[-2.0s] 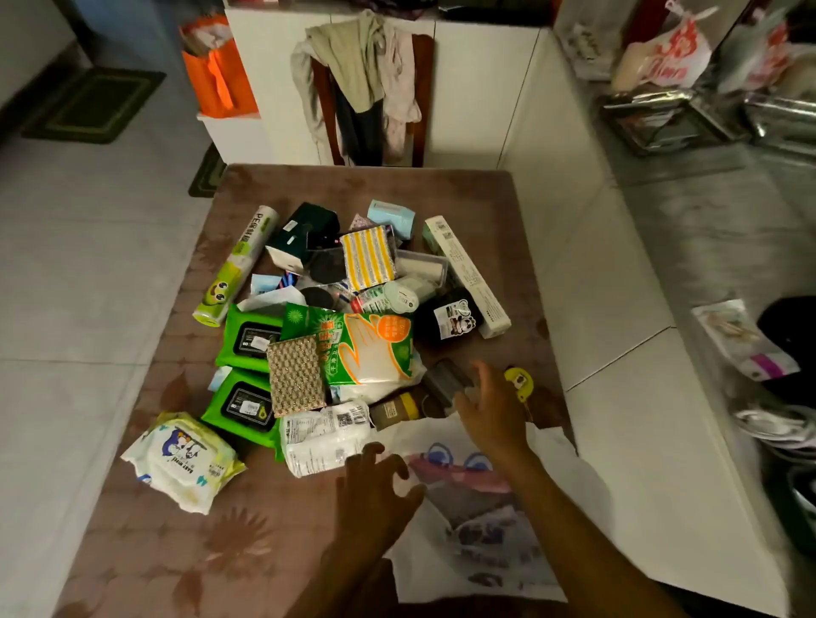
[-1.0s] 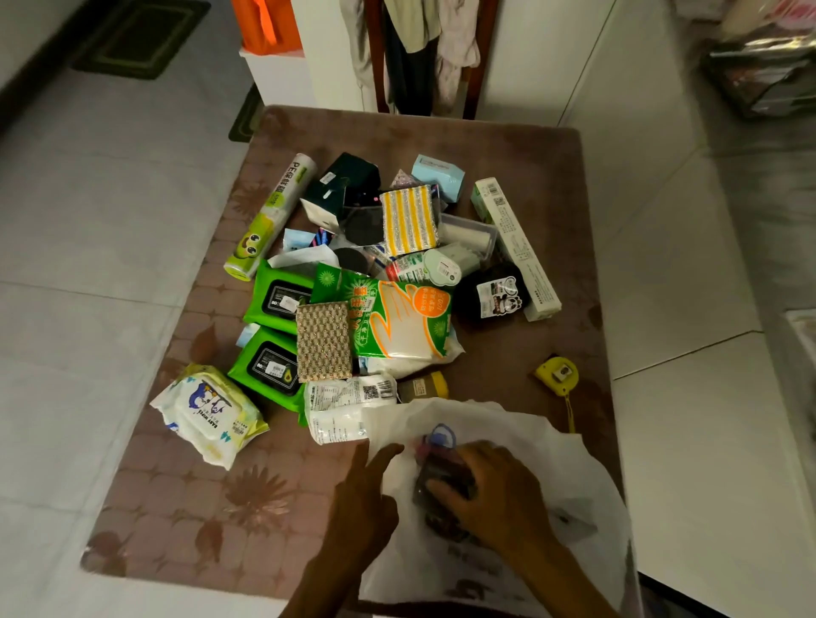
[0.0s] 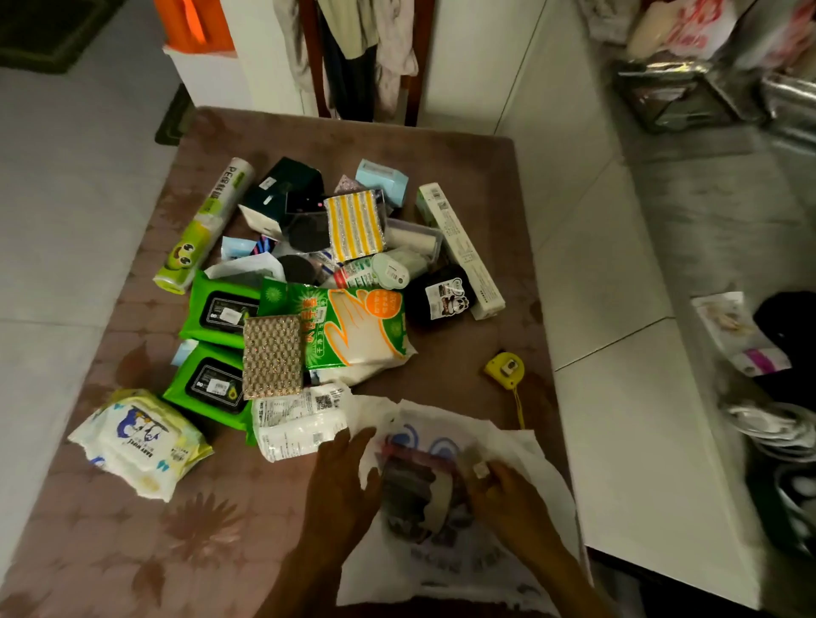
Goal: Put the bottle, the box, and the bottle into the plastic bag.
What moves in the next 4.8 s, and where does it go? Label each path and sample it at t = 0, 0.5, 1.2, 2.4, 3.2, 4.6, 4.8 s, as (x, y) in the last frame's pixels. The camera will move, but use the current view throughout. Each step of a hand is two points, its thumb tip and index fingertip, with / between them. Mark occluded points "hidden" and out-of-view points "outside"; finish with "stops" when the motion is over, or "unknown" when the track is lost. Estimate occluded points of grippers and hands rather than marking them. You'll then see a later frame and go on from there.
white plastic shopping bag: (459, 510) (469, 490) (468, 512) (440, 499) (506, 476) (451, 494) (435, 515)
long white and green box: (460, 248) (465, 247) (650, 363) (451, 441) (474, 468) hidden (411, 455)
left hand: (376, 475)/(373, 435) (382, 434)/(379, 406) (373, 437)/(384, 420) (320, 439)/(353, 365) (468, 476)/(474, 425) (350, 457)/(327, 414) (272, 412)/(264, 403)
right hand: (466, 483)/(472, 478) (480, 312)/(495, 294) (708, 341)/(748, 300) (559, 454)/(540, 441) (669, 410)/(655, 433) (399, 447)/(378, 434) (360, 390)/(336, 385)

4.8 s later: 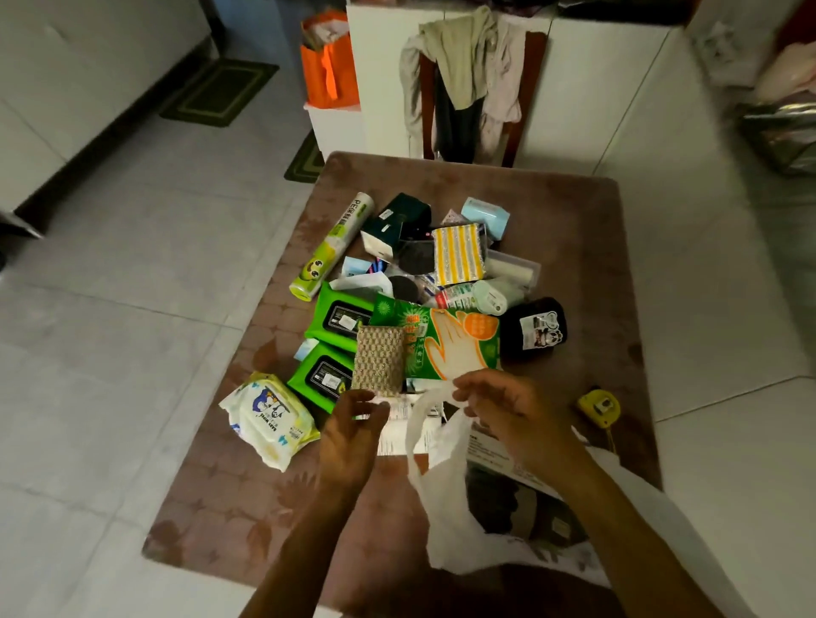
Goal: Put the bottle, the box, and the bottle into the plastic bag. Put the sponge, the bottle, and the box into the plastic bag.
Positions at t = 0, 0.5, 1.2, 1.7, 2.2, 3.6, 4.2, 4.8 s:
white plastic shopping bag: (535, 516) (544, 511) (602, 518) (627, 531) (594, 531) (581, 550) (554, 496) (555, 478)
brown woven sponge: (379, 359) (379, 330) (575, 504) (600, 504) hidden hidden hidden hidden
yellow tape measure: (599, 408) (599, 408) (599, 408) (597, 405) (604, 522) hidden hidden hidden
green and orange pack of gloves: (442, 340) (442, 340) (442, 340) (442, 340) (442, 340) (559, 458) (519, 424) (519, 424)
blue and white wipes pack: hidden hidden hidden hidden hidden (464, 356) (447, 361) (540, 314)
left hand: (384, 405)/(377, 396) (382, 345)/(368, 343) (530, 488)/(530, 440) (560, 483)/(569, 432) (506, 470)/(485, 454) (455, 420)/(484, 368) (444, 455)/(470, 402) (437, 447)/(461, 378)
right hand: (471, 391)/(451, 385) (564, 471)/(575, 426) (599, 476)/(583, 448) (596, 430)/(590, 403) (608, 547)/(574, 489) (618, 508)/(613, 476) (476, 341)/(465, 333) (526, 347)/(559, 290)

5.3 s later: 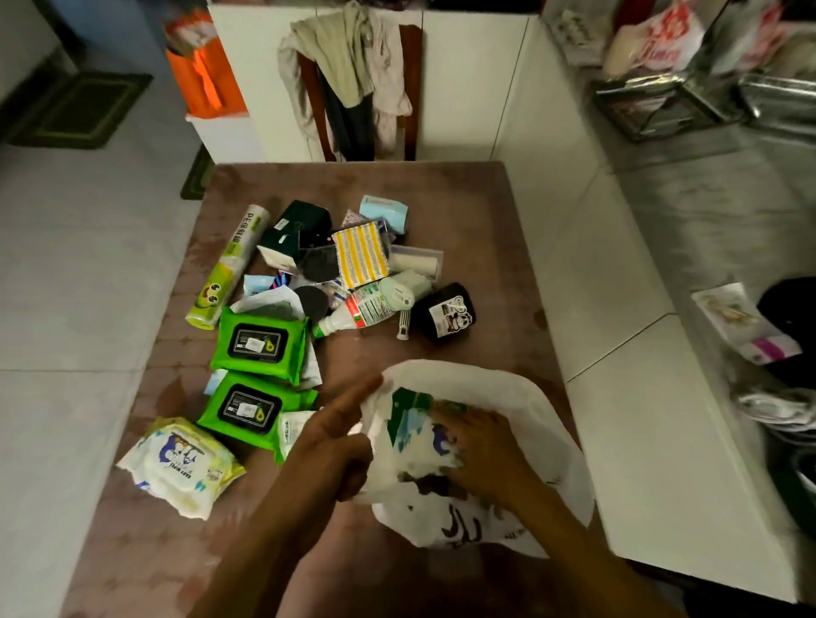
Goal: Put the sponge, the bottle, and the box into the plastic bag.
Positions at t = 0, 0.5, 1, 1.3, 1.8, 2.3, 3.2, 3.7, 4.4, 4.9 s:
white plastic shopping bag: (485, 459) (477, 447) (472, 436) (472, 454) (463, 476) (481, 465) (515, 469) (458, 444) (472, 445) (505, 463)
blue and white wipes pack: (425, 443) (444, 446) stops
black bundle with panda label: (445, 313) (445, 313) (450, 339) (531, 334) (445, 419) (437, 409) (546, 430) stops
white packet with barcode labels: (294, 432) (294, 432) (294, 432) (294, 432) (294, 432) (294, 432) (294, 432) (329, 433) (291, 382) (488, 445)
left hand: (364, 465)/(387, 383) (359, 408)/(368, 344) (355, 411)/(365, 346) (372, 419)/(387, 355) (353, 398)/(360, 370) (464, 440)/(442, 396) (432, 458)/(406, 394) (296, 426)/(275, 398) (308, 409)/(303, 394) (408, 403)/(404, 341)
right hand: (436, 464)/(432, 401) (451, 325)/(443, 311) (451, 348)/(457, 315) (522, 337)/(541, 325) (449, 428)/(472, 402) (521, 569)/(519, 510) (610, 399)/(607, 402) (553, 337)/(546, 360) (579, 345)/(563, 367) (569, 344)/(594, 385)

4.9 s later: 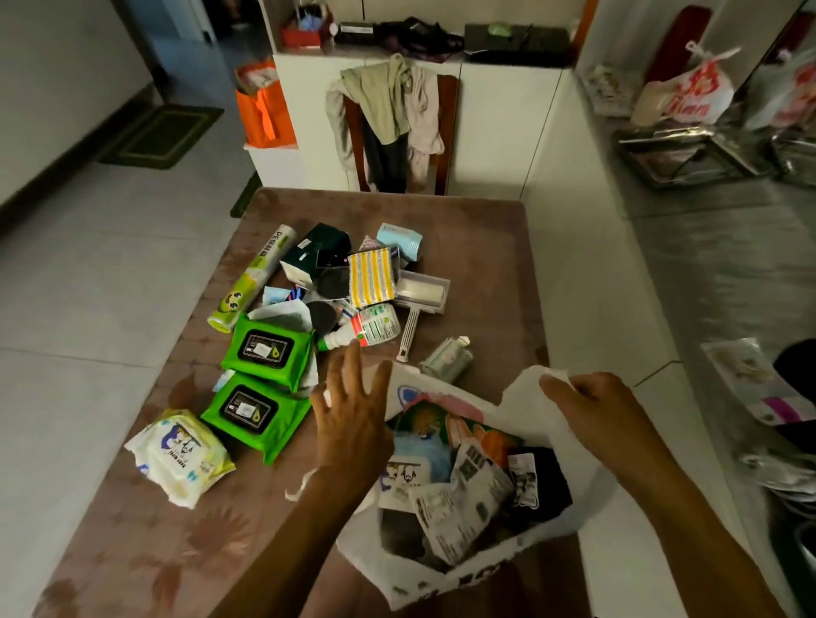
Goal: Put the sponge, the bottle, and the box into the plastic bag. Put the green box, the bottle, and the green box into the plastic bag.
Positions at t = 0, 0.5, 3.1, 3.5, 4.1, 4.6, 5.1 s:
white plastic shopping bag: (465, 484) (425, 460) (444, 461) (414, 457) (414, 468) (440, 483) (457, 471)
small pale green bottle: (446, 359) (436, 353) (383, 497) (383, 497) (383, 497) (383, 497) hidden
green wipes pack with black lid: (249, 410) (249, 410) (249, 410) (235, 392) (204, 353) (437, 443) (437, 443)
left hand: (388, 417)/(389, 357) (338, 394)/(352, 356) (341, 439)/(351, 403) unknown
right hand: (540, 373)/(562, 417) (420, 362)/(445, 320) (459, 336)/(461, 343) (442, 348)/(444, 352) (494, 362)/(495, 364) (545, 431)/(544, 379) (600, 301)/(595, 290)

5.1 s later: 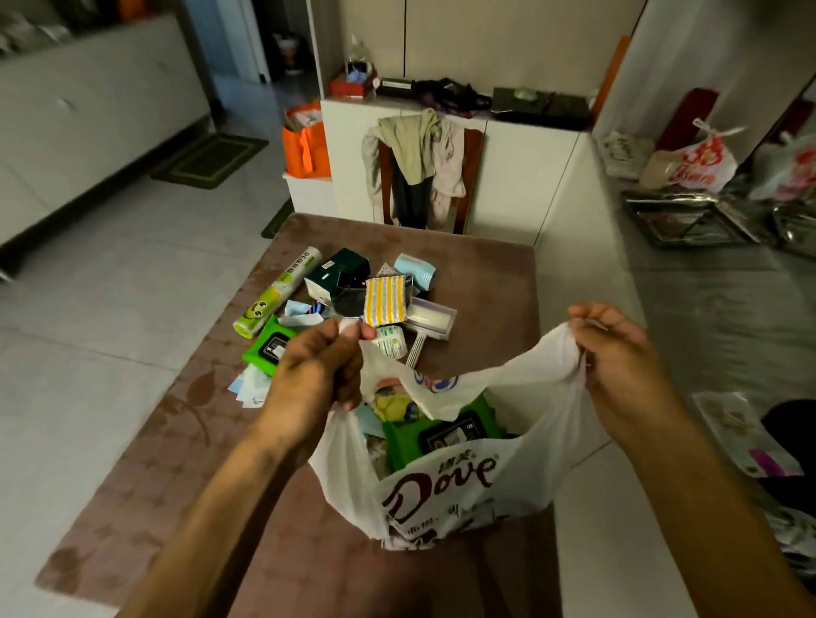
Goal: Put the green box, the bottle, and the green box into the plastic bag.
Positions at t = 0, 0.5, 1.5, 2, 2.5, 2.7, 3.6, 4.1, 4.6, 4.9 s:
white plastic shopping bag: (440, 459) (421, 451) (428, 413) (437, 454) (441, 460) (444, 455) (409, 456) (407, 428) (382, 422) (388, 414)
green wipes pack with black lid: (273, 347) (273, 347) (273, 347) (273, 347) (273, 347) (273, 347) (273, 347) (273, 347) (283, 347) (304, 339)
white bottle with green cap and red label: (389, 342) (389, 342) (370, 351) (472, 382) (475, 419) (471, 406) (459, 436) stops
left hand: (346, 331)/(366, 343) (335, 376)/(351, 390) (369, 391)/(373, 387) (424, 381)/(439, 353) (422, 389)/(445, 357) (423, 405)/(448, 373) (329, 401)/(332, 387) (327, 353)/(330, 389) (295, 377)/(303, 346) (310, 363)/(294, 335)
right hand: (576, 329)/(570, 317) (537, 357)/(519, 347) (387, 367)/(386, 325) (446, 407)/(489, 383) (451, 427)/(495, 407) (452, 395)/(485, 405) (504, 403)/(527, 366) (515, 359)/(520, 381) (448, 331)/(446, 344) (469, 335)/(458, 338)

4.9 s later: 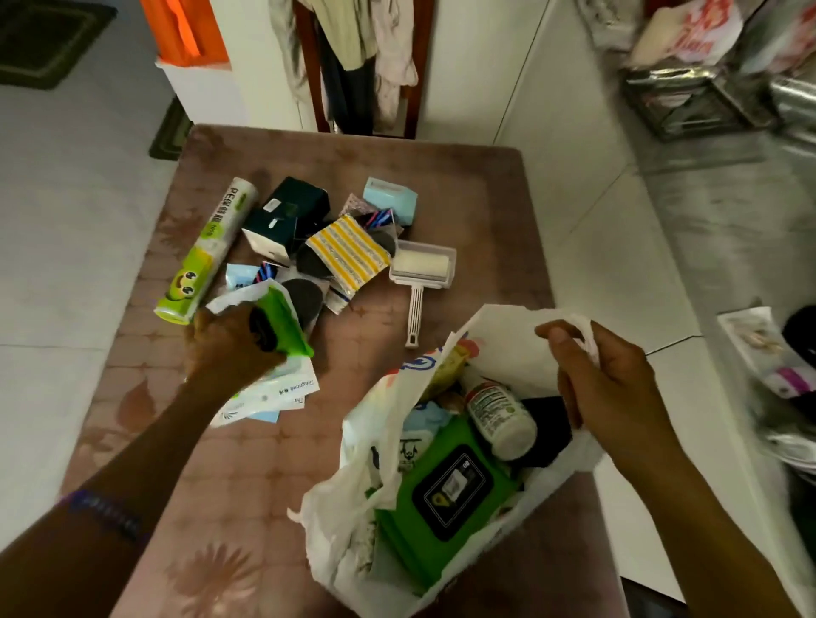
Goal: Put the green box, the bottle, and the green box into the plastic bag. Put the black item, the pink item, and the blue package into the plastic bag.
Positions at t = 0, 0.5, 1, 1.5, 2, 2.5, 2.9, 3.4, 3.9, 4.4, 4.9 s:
white plastic shopping bag: (453, 459) (501, 505) (461, 470) (442, 459) (451, 470) (492, 498) (508, 510) (457, 483) (429, 448) (480, 498) (506, 521)
green wipes pack with black lid: (270, 325) (514, 397) (490, 381) stops
white packet with dark green drain cover: (249, 299) (249, 299) (252, 343) (270, 352) (255, 364) (406, 341) (489, 453) (480, 469) (480, 469) (480, 469) hidden
black pads in clear wrappers with neon stripes: (302, 299) (302, 299) (302, 299) (302, 299) (302, 299) (302, 299) (302, 299) (245, 375) (266, 368) (398, 310) (462, 446)
left hand: (288, 359)/(254, 322) (539, 435)/(499, 381) (287, 415)/(261, 389) (292, 381)/(255, 377) (225, 378)/(221, 386) (350, 359)/(356, 344) (466, 445)/(464, 423) (269, 384)/(259, 374) (266, 377)/(235, 367) (411, 373)/(386, 299) (443, 446)/(419, 415)
right hand: (555, 328)/(536, 331) (636, 335)/(605, 370) (544, 321)/(531, 361) (566, 343)/(545, 367) (559, 356)/(548, 386) (609, 340)/(591, 371) (621, 348)/(595, 375) (504, 333)/(486, 362) (481, 327)/(462, 347) (595, 329)/(571, 350) (625, 352)/(603, 373)

